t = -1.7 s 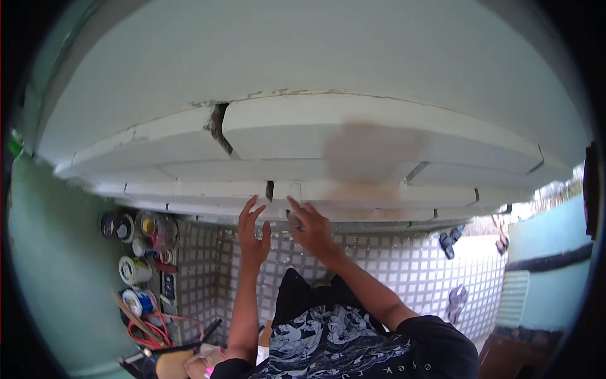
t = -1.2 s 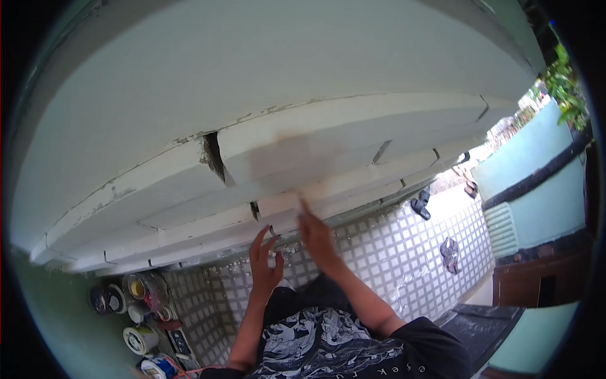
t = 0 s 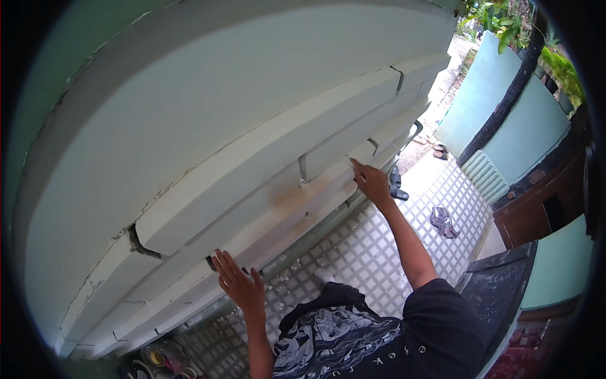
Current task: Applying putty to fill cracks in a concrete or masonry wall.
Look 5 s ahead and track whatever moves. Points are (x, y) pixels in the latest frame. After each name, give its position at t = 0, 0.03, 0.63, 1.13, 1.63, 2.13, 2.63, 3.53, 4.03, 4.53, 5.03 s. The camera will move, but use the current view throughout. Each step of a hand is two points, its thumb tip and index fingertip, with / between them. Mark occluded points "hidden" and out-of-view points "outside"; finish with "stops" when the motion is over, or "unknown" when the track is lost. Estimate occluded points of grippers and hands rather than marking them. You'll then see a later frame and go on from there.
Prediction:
folded piece of sandpaper: (356, 170) (360, 166) (309, 198) (331, 190) (387, 163) (397, 167) (329, 148) (170, 253) (270, 166) (234, 163) (405, 81)
left hand: (250, 270)/(223, 252) (250, 270)/(223, 252) (251, 272)/(224, 253) (251, 272)/(225, 252) (250, 273)/(225, 254) (246, 274)/(232, 257) (194, 283)/(184, 276) stops
right hand: (356, 171)/(352, 159) (361, 168)/(356, 156) (321, 202)/(316, 189) (341, 188)/(339, 175) (383, 165)/(384, 156) (395, 168)/(397, 165) (325, 161)/(332, 146) (181, 247)/(164, 235) (272, 170)/(249, 156) (252, 175)/(233, 168) (405, 89)/(395, 76)

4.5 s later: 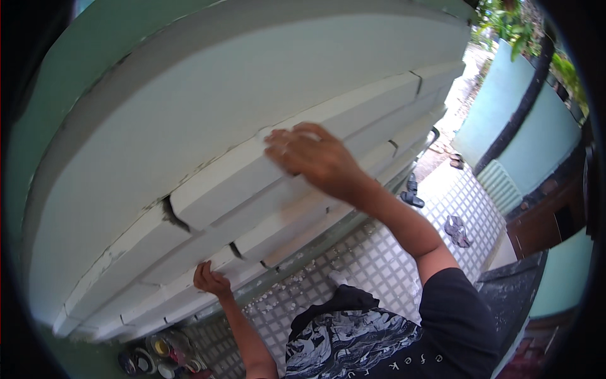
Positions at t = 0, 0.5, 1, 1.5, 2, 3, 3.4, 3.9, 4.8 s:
folded piece of sandpaper: (275, 147) (426, 87) (419, 90) (406, 96) (377, 111) (334, 135) (322, 126) (316, 133) (306, 126)
right hand: (290, 160)/(274, 151) (426, 94)/(417, 82) (425, 95)/(414, 81) (407, 100)/(399, 86) (385, 117)/(369, 102) (334, 137)/(342, 124) (321, 132)/(317, 117) (318, 136)/(308, 119) (322, 138)/(302, 127)

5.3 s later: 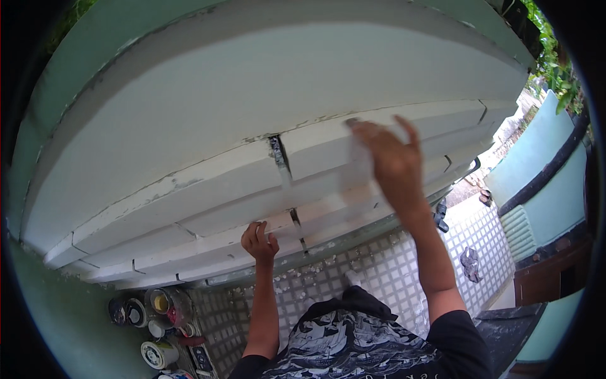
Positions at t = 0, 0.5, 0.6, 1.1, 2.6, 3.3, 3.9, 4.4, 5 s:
folded piece of sandpaper: (354, 127) (286, 149) (297, 149) (379, 117) (470, 108) (466, 109) (430, 114) (378, 129) (299, 153)
left hand: (270, 233)/(263, 223) (269, 233)/(262, 222) (268, 233)/(261, 222) (267, 234)/(260, 223) (259, 238)/(247, 226) (259, 236)/(248, 228) (281, 257)/(265, 252) (318, 317)/(306, 314) (298, 329)/(287, 328)
right hand: (376, 146)/(361, 130) (310, 172)/(297, 158) (328, 164)/(312, 152) (401, 141)/(387, 121) (475, 123)/(469, 108) (472, 130)/(468, 109) (430, 131)/(431, 115) (383, 143)/(378, 128) (294, 155)/(289, 141)

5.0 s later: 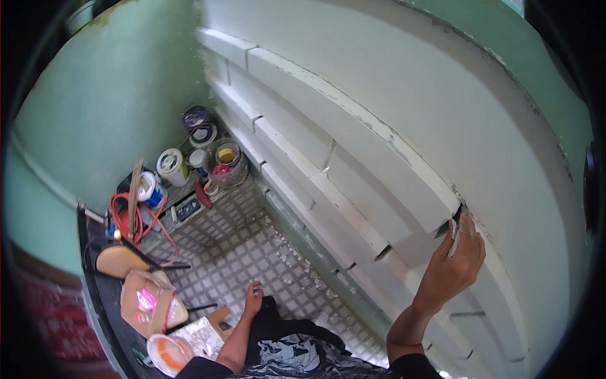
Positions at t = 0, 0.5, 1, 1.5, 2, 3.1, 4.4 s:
folded piece of sandpaper: (457, 230) (421, 265) (449, 285) (482, 335) (492, 363) (476, 325) (461, 310)
left hand: (260, 292)/(258, 282) (225, 274)/(227, 274) (289, 258)/(291, 253) (325, 283)/(329, 279) (386, 282)/(396, 270) (388, 283)/(398, 271) (383, 287)/(403, 274)
right hand: (454, 227)/(463, 217) (422, 268)/(421, 259) (458, 289)/(456, 277) (487, 340)/(487, 328) (495, 367)/(497, 359) (476, 326)/(483, 319) (468, 317)/(470, 301)

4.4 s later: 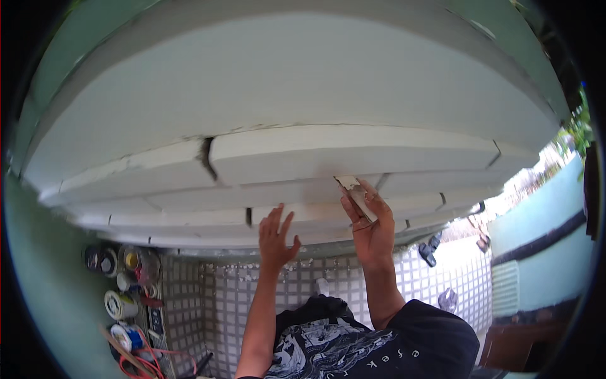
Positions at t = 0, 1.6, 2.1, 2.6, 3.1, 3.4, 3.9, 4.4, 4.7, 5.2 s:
folded piece of sandpaper: (356, 197) (481, 183) (498, 177) (518, 180) (524, 183) (519, 181) (519, 181) (496, 178) (473, 183) (390, 282)
left hand: (293, 238)/(291, 214) (283, 233)/(278, 214) (269, 226)/(262, 207) (356, 282)/(342, 281) (448, 229)/(445, 217) (439, 245)/(434, 233) (422, 266)/(413, 256) (419, 285)/(412, 280) (406, 304)/(398, 299) (363, 336)/(350, 334)
right hand: (370, 196)/(359, 181) (487, 178)/(483, 171) (503, 176)/(500, 170) (524, 180)/(523, 181) (527, 184)/(525, 181) (521, 178)/(519, 173) (521, 178)/(518, 174) (498, 173)/(498, 174) (473, 195)/(475, 190) (398, 283)/(390, 272)

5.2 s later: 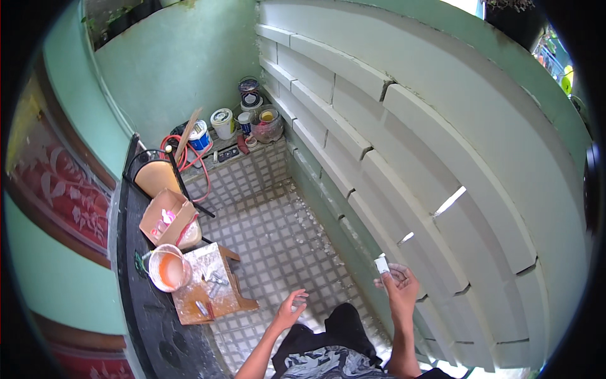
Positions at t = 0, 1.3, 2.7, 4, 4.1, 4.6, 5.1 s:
folded piece of sandpaper: (383, 268) (357, 108) (315, 76) (384, 92) (383, 89) (349, 67) (299, 45)
left hand: (305, 306)/(304, 292) (295, 173)/(295, 165) (285, 117)/(293, 112) (288, 55)/(303, 61) (288, 55)/(302, 61) (280, 56)/(298, 59) (306, 100)/(310, 89)
right hand: (386, 274)/(391, 264) (358, 102)/(364, 103) (315, 75)/(316, 75) (384, 95)/(390, 84) (381, 92)/(387, 81) (350, 68)/(353, 60) (298, 47)/(299, 41)

